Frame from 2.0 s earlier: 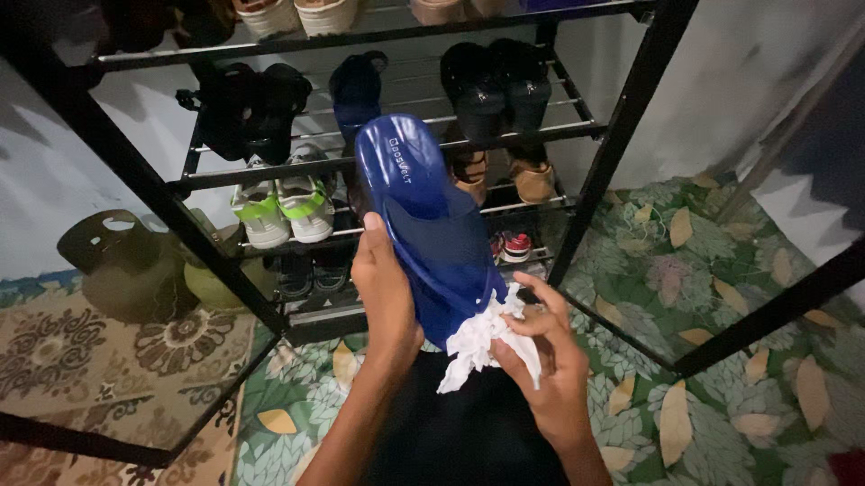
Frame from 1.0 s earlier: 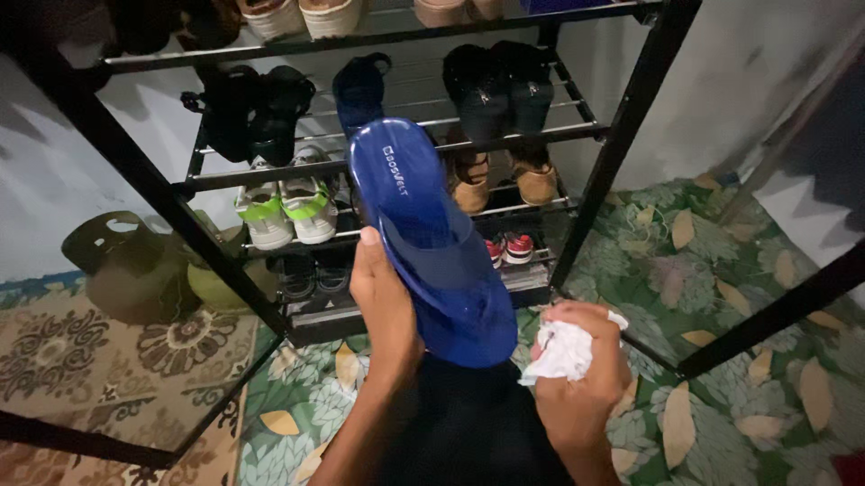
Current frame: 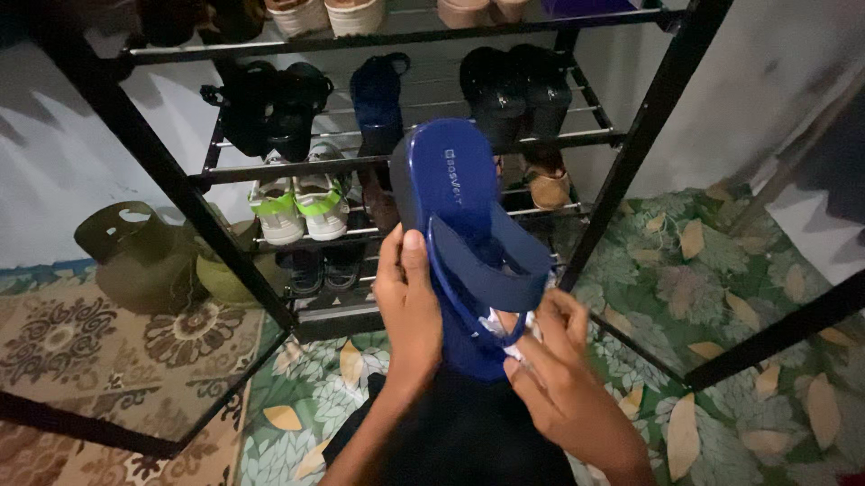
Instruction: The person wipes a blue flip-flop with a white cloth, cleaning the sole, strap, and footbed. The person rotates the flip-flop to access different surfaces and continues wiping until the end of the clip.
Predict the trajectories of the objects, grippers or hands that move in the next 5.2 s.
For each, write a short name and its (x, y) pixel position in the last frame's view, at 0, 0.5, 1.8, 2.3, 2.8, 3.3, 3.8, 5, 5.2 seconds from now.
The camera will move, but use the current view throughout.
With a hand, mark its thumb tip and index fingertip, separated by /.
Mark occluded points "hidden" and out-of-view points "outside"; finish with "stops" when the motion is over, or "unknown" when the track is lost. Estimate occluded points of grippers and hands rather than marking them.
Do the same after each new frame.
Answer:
blue wedge flip-flop: (464, 248) (490, 249) (477, 283) (478, 284) (482, 278) (482, 289) (484, 283) (525, 265) (524, 271)
crumpled white cloth: (506, 324) (519, 322) (539, 299) (502, 335) (509, 336) (513, 338) (506, 346) (533, 319) (549, 277)
left hand: (412, 234)/(424, 221) (444, 242)/(434, 220) (434, 254)/(446, 254) (436, 258)/(444, 250) (438, 256)/(447, 249) (438, 262)/(455, 253) (436, 255)/(449, 244) (479, 249)/(469, 225) (483, 255)/(472, 228)
right hand: (512, 359)/(498, 319) (548, 335)/(550, 318) (519, 315)/(520, 286) (518, 350)/(510, 325) (518, 353)/(515, 327) (523, 344)/(521, 315) (520, 357)/(514, 331) (544, 335)/(543, 320) (555, 322)/(559, 322)

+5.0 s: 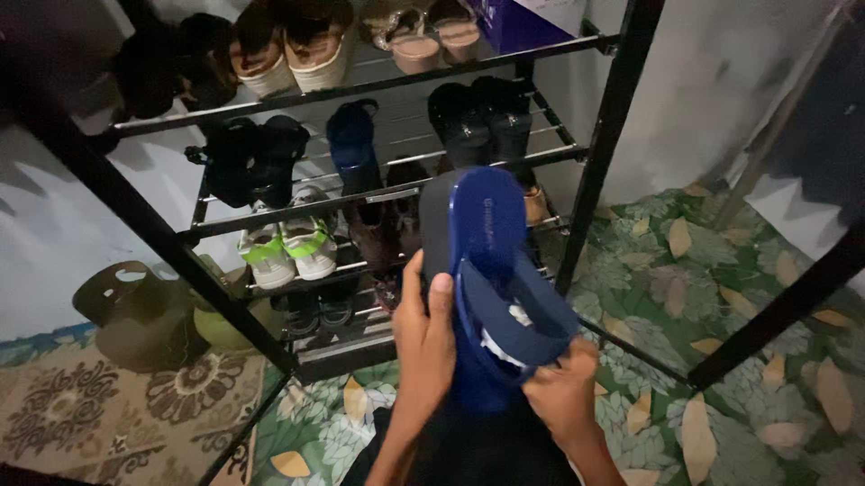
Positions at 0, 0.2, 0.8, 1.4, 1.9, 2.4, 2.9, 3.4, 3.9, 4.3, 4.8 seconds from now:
blue wedge flip-flop: (489, 286) (488, 293) (455, 301) (483, 346) (474, 331) (490, 339) (496, 338) (496, 336) (481, 338) (482, 325) (467, 336)
crumpled white cloth: (508, 337) (520, 294) (514, 357) (549, 280) (496, 321) (510, 316) (522, 299) (524, 295) (500, 312) (506, 292) (470, 286)
left hand: (442, 276)/(434, 254) (445, 282)/(437, 257) (407, 288)/(408, 259) (434, 312)/(448, 280) (432, 323)/(427, 278) (450, 329)/(448, 287) (465, 329)/(456, 285) (471, 335)/(456, 290) (445, 333)/(435, 291) (467, 342)/(430, 289) (471, 347)/(416, 290)
right hand: (520, 352)/(518, 337) (531, 337)/(535, 337) (512, 372)/(511, 333) (548, 294)/(551, 246) (516, 348)/(472, 311) (524, 338)/(494, 310) (509, 338)/(504, 294) (523, 315)/(515, 287) (511, 334)/(492, 315) (504, 307)/(498, 289) (484, 303)/(472, 286)

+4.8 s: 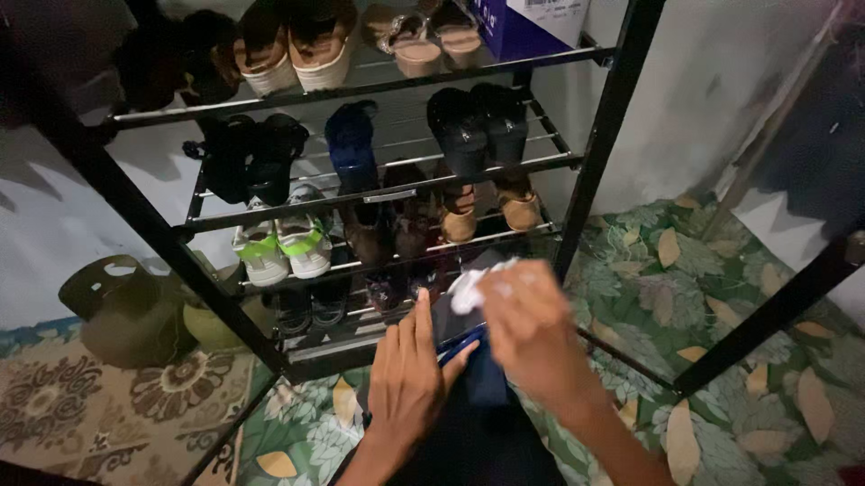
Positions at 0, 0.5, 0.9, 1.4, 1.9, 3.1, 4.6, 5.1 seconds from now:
blue wedge flip-flop: (468, 337) (445, 333) (437, 338) (437, 350) (448, 343) (454, 348) (460, 364) (468, 352)
crumpled white cloth: (472, 288) (469, 278) (444, 304) (433, 306) (494, 278) (452, 310) (507, 291) (501, 274)
left hand: (471, 349)/(418, 291) (449, 345)/(401, 289) (444, 345)/(394, 292) (449, 355)/(409, 296) (454, 354)/(415, 297) (466, 340)/(407, 279) (443, 329)/(424, 309) (427, 340)/(430, 296)
right hand: (486, 305)/(474, 287) (479, 297)/(460, 276) (440, 319)/(446, 300) (441, 322)/(426, 288) (490, 298)/(484, 263) (477, 321)/(446, 292) (500, 311)/(496, 278) (497, 286)/(494, 259)

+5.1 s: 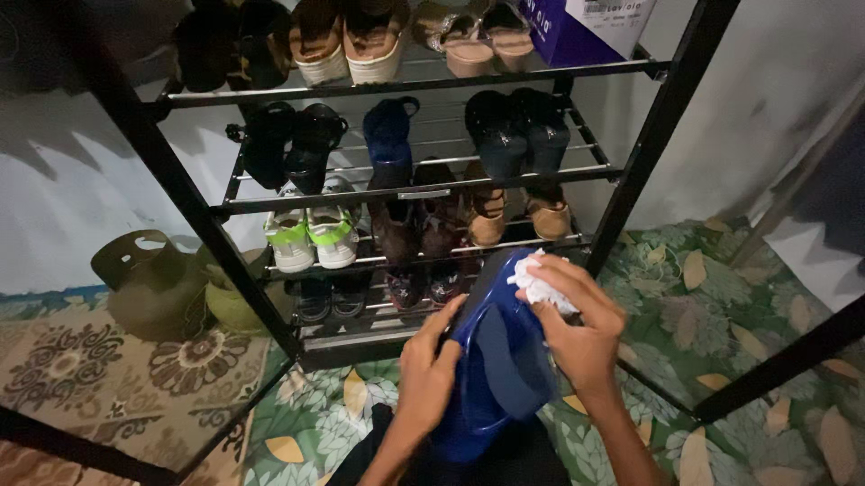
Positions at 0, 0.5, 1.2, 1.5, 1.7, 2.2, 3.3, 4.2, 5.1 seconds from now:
blue wedge flip-flop: (495, 356) (499, 351) (506, 358) (504, 351) (507, 349) (521, 346) (534, 368) (528, 370) (511, 370)
crumpled white cloth: (539, 282) (527, 270) (544, 266) (531, 289) (547, 290) (563, 297) (589, 332) (578, 297) (569, 293)
left hand: (454, 341)/(460, 297) (471, 341)/(456, 292) (481, 360)/(460, 296) (477, 348)/(453, 292) (487, 349)/(459, 290) (497, 363)/(476, 299) (496, 395)/(485, 327) (485, 387)/(475, 326) (476, 376)/(448, 305)
right hand: (533, 294)/(534, 266) (520, 286)/(517, 256) (536, 279)/(532, 263) (529, 310)/(517, 274) (538, 319)/(522, 291) (537, 324)/(553, 216) (565, 351)/(551, 256) (563, 288)/(549, 286) (577, 305)/(579, 245)

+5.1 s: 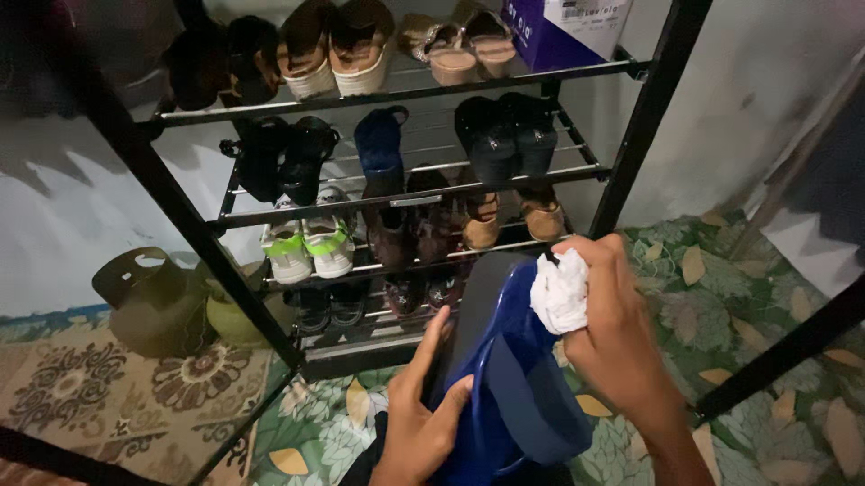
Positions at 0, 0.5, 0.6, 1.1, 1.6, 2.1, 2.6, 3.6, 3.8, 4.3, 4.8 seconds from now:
blue wedge flip-flop: (507, 370) (506, 365) (504, 366) (484, 362) (495, 367) (486, 367) (493, 370) (497, 373) (483, 369) stops
crumpled white cloth: (560, 292) (549, 298) (564, 288) (513, 314) (531, 295) (514, 317) (521, 293) (539, 300) (519, 310) (517, 311) (521, 317)
left hand: (473, 378)/(443, 308) (478, 383)/(447, 312) (476, 383)/(442, 313) (467, 378)/(430, 310) (470, 382)/(435, 316) (467, 379)/(431, 315) (464, 390)/(437, 330) (470, 389)/(421, 323) (463, 383)/(412, 319) stops
right hand: (569, 304)/(567, 244) (532, 321)/(555, 251) (550, 305)/(562, 248) (535, 337)/(510, 254) (543, 313)/(529, 272) (539, 352)/(515, 288) (539, 313)/(528, 271) (539, 324)/(525, 279) (536, 344)/(510, 293) (549, 341)/(514, 289) (535, 340)/(518, 287)

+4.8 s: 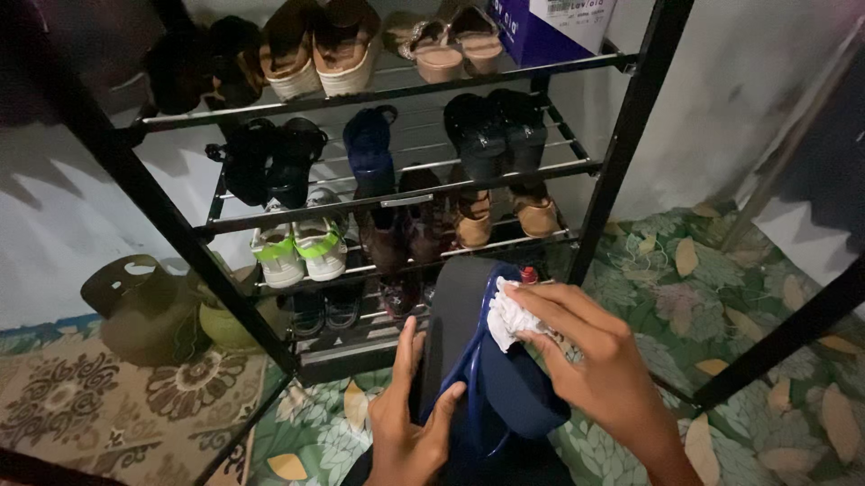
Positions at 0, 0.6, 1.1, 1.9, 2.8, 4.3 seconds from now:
blue wedge flip-flop: (481, 367) (481, 365) (481, 361) (481, 351) (479, 342) (494, 373)
crumpled white cloth: (512, 315) (513, 319) (515, 320) (520, 333) (534, 363) (512, 300)
left hand: (459, 385)/(407, 319) (459, 384)/(406, 318) (461, 381)/(409, 316) (464, 376)/(410, 313) (466, 365)/(410, 302) (466, 378)/(428, 319)
right hand: (527, 337)/(509, 284) (524, 339)/(510, 291) (518, 343)/(509, 294) (525, 358)/(513, 315) (511, 376)/(506, 351) (534, 336)/(502, 283)

